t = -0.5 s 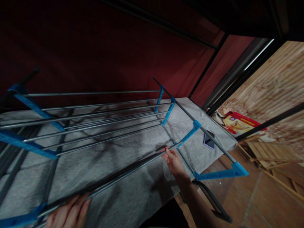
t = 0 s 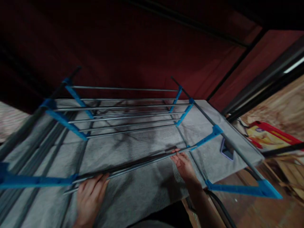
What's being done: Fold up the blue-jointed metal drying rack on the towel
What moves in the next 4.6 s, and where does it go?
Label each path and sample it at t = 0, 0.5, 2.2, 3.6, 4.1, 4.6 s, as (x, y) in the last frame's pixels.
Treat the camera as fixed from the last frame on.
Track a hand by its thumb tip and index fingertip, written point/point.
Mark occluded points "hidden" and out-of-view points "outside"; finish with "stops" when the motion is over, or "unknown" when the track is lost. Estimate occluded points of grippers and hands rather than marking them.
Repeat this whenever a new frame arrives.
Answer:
long silver metal rod: (138, 167) (145, 165) (146, 169) (141, 170) stops
left hand: (104, 183)/(111, 176) (107, 182)/(111, 176) (118, 183)/(121, 177) (118, 181)/(118, 177) (117, 181)/(118, 178) (115, 183)/(119, 178)
right hand: (178, 153)/(178, 152) (177, 155)/(178, 154) (177, 160)/(179, 162) (176, 157)/(177, 159) stops

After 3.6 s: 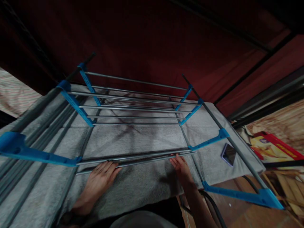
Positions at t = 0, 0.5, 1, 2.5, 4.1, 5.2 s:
long silver metal rod: (142, 162) (141, 162) (141, 161) (141, 162) (145, 157) (142, 157)
left hand: (118, 169)/(119, 166) (118, 169)/(119, 166) (116, 170)/(120, 167) (112, 172)/(117, 168) (110, 172)/(115, 166) (108, 171)/(113, 166)
right hand: (177, 155)/(177, 157) (177, 154)/(177, 157) (177, 154)/(177, 155) (178, 154)/(178, 156) (183, 148)/(183, 146) (181, 149)/(181, 147)

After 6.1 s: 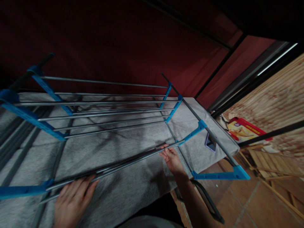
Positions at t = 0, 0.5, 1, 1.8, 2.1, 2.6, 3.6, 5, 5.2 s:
left hand: (93, 186)/(96, 180) (95, 185)/(97, 179) (95, 185)/(98, 179) (88, 181)/(94, 173) (88, 180)/(94, 173) (88, 178)/(94, 172) (26, 202)/(7, 202) outside/(27, 193) outside/(25, 193)
right hand: (166, 149)/(166, 147) (167, 150)/(167, 149) (161, 153)/(162, 152) (162, 152)/(164, 151) (163, 151)/(164, 150) (146, 156)/(146, 153) (139, 159)/(140, 157) stops

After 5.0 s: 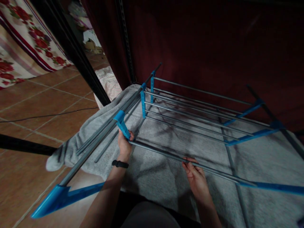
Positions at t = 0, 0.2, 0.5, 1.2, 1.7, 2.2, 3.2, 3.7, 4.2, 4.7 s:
left hand: (120, 128)/(129, 137) (119, 127)/(128, 136) (119, 126)/(128, 136) (120, 126)/(127, 136) (118, 127)/(127, 136) (117, 127)/(128, 135) (137, 146)/(141, 147) (145, 153)/(149, 148) (145, 154)/(152, 149) (145, 153)/(150, 150)
right hand: (190, 163)/(188, 161) (189, 163)/(189, 161) (189, 163)/(188, 161) (190, 162)/(189, 161) (190, 162)/(189, 161) (173, 166)/(168, 162) (160, 156)/(157, 151) (159, 157)/(158, 155) (163, 158)/(161, 157) (164, 159)/(161, 156)

